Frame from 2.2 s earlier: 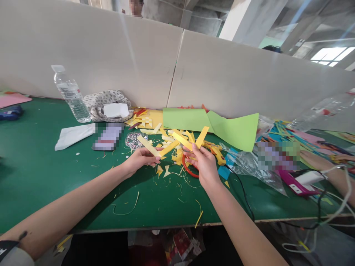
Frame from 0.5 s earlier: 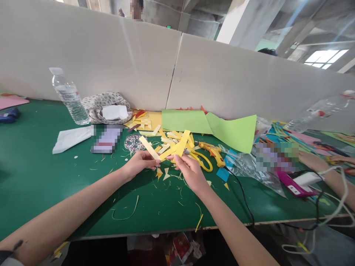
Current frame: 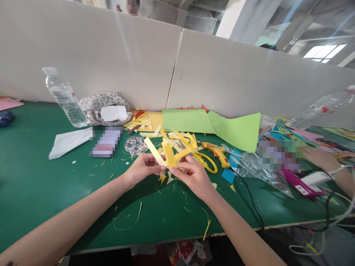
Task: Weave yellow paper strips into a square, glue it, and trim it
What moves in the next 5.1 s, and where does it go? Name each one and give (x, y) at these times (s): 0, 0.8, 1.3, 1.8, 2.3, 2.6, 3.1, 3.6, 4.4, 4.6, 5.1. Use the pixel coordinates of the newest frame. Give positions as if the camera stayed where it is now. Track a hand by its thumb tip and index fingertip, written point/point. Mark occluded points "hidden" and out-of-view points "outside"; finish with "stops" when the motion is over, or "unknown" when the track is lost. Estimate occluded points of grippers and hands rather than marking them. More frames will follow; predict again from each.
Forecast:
V-folded yellow paper strip: (163, 163) (143, 140) (149, 144) (149, 145) (156, 150) (162, 162) (171, 177) (162, 163) (160, 156) (160, 158) (165, 167)
V-folded yellow paper strip: (171, 160) (176, 161) (158, 191) stops
pale yellow folded paper strip: hidden hidden hidden (170, 145) (185, 156) (178, 167) (175, 168) (173, 169) (161, 170) (185, 151) (186, 154)
left hand: (167, 169)/(167, 161) (147, 143)/(143, 139) (153, 147)/(149, 146) (153, 147)/(150, 144) (159, 155)/(159, 150) (164, 167)/(163, 165) (172, 182)/(173, 180) (164, 166)/(164, 164) (162, 160)/(160, 158) (164, 161)/(160, 154) (170, 173)/(166, 166)
right hand: (171, 168)/(170, 170) (180, 163)/(181, 155) (166, 159)/(165, 154) (173, 156)/(164, 149) (189, 155)/(190, 149) (181, 159)/(184, 157) (169, 165)/(173, 158) (177, 160)/(178, 156) (160, 174)/(159, 175) (183, 155)/(179, 157) (187, 154)/(193, 143)

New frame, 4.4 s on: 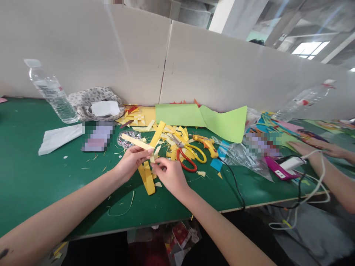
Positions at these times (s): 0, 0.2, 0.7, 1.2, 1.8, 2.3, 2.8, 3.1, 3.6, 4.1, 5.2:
V-folded yellow paper strip: (151, 147) (152, 149) (157, 157) (158, 158) (158, 159) (159, 158) (156, 154) (156, 155) (156, 158) (156, 161) (158, 164)
pale yellow folded paper strip: (153, 160) (174, 141) (176, 144) (178, 147) (183, 146) (184, 144) (179, 136) (159, 149) (160, 153) (162, 156) (163, 161)
left hand: (153, 150)/(152, 149) (155, 152)/(152, 146) (160, 162)/(157, 156) (161, 162)/(161, 155) (160, 164)/(164, 152) (160, 163)/(160, 159) (158, 158)/(158, 153) (160, 159)/(160, 153) (162, 163)/(160, 156) (163, 168)/(160, 159) (163, 173)/(163, 169)
right hand: (152, 164)/(151, 165) (172, 145)/(170, 148) (177, 144)/(183, 134) (179, 145)/(183, 135) (181, 142)/(185, 136) (181, 141)/(183, 137) (178, 143)/(176, 143) (162, 158)/(164, 160) (161, 159)/(173, 154) (166, 158)/(175, 136) (164, 165)/(160, 160)

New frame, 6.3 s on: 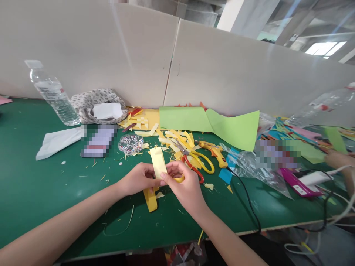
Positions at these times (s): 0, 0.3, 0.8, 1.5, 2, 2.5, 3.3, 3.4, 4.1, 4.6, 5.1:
V-folded yellow paper strip: (159, 174) (159, 176) (160, 171) (156, 164) (158, 167) (159, 169) stops
pale yellow folded paper strip: (163, 169) (165, 169) (189, 156) (188, 155) (189, 157) (190, 159) (188, 160) (188, 161) (189, 167) (185, 169) (179, 171)
left hand: (167, 184)/(165, 183) (167, 186)/(165, 182) (165, 175)/(164, 172) (160, 166)/(158, 164) (162, 169)/(161, 168) (162, 172)/(161, 169) (162, 172)/(161, 170) (162, 174)/(162, 171) (162, 173)/(161, 170) (162, 172)/(161, 169) (165, 174)/(163, 170)
right hand: (164, 173)/(165, 169) (165, 172)/(166, 167) (185, 156)/(187, 154) (186, 157)/(186, 156) (187, 157)/(189, 161) (187, 160)/(189, 163) (187, 162)/(188, 165) (186, 162)/(187, 165) (185, 166)/(185, 157) (181, 166)/(182, 165) (175, 170)/(179, 159)

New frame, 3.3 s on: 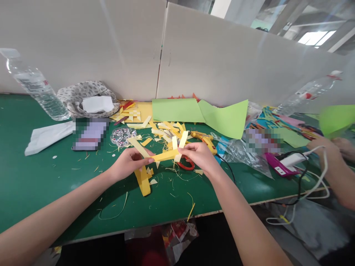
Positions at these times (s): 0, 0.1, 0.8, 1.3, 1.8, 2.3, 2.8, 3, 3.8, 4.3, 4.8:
V-folded yellow paper strip: (151, 158) (151, 159) (151, 158) (151, 157) (151, 159) (152, 164) (154, 166) (154, 163) (154, 168) stops
pale yellow folded paper strip: (179, 149) (179, 149) (179, 153) (175, 155) (170, 158) (167, 161) (168, 158) (172, 156) (169, 165) (169, 170) (168, 176)
left hand: (154, 160)/(153, 158) (154, 161)/(154, 159) (153, 160)/(152, 158) (153, 159)/(153, 158) (156, 161)/(155, 158) (158, 167)/(155, 164) (159, 167)/(156, 165) (157, 165)/(155, 164) (158, 171)/(158, 169) stops
right hand: (178, 150)/(179, 153) (177, 150)/(178, 153) (174, 152)/(176, 145) (171, 153)/(173, 152) (166, 157)/(170, 147) (167, 165)/(166, 160) (171, 162)/(167, 155) (173, 161)/(171, 153) (170, 168)/(168, 159) (169, 170)/(166, 162) (163, 171)/(160, 163)

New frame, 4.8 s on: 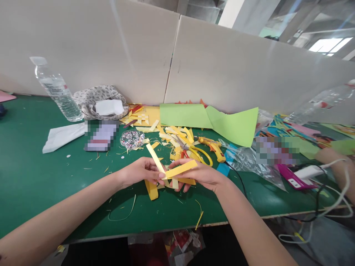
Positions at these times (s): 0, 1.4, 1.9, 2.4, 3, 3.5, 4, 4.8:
V-folded yellow paper strip: (165, 174) (164, 171) (161, 158) (157, 152) (164, 166) (162, 171) (161, 166) (160, 164)
pale yellow folded paper strip: (176, 181) (170, 160) (177, 155) (177, 155) (169, 157) (170, 157) (172, 154) (166, 155)
left hand: (166, 177)/(168, 175) (166, 174)/(168, 172) (163, 161)/(164, 159) (158, 154)/(157, 156) (164, 168)/(167, 165) (164, 175)/(168, 170) (164, 170)/(162, 164) (163, 168)/(162, 160)
right hand: (173, 176)/(169, 168) (172, 158)/(174, 148) (68, 218)/(88, 178) unknown

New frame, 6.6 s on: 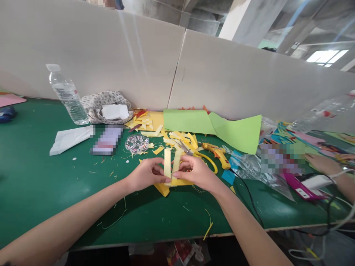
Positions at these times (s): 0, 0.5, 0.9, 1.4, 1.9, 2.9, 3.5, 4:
V-folded yellow paper strip: (168, 178) (167, 178) (164, 177) (166, 178) (167, 180) (165, 171) stops
pale yellow folded paper strip: (176, 168) (174, 168) (171, 167) (171, 169) (172, 171) (170, 165) stops
left hand: (171, 181)/(170, 171) (171, 181)/(167, 169) (169, 179)/(164, 168) (170, 181)/(168, 169) (171, 184)/(171, 173) (169, 175)/(155, 167) stops
right hand: (174, 175)/(171, 164) (174, 173)/(170, 168) (171, 176)/(170, 164) (172, 176)/(170, 176) (172, 176)/(170, 176) (171, 176)/(171, 166) (170, 173)/(173, 162) (172, 172)/(174, 161)

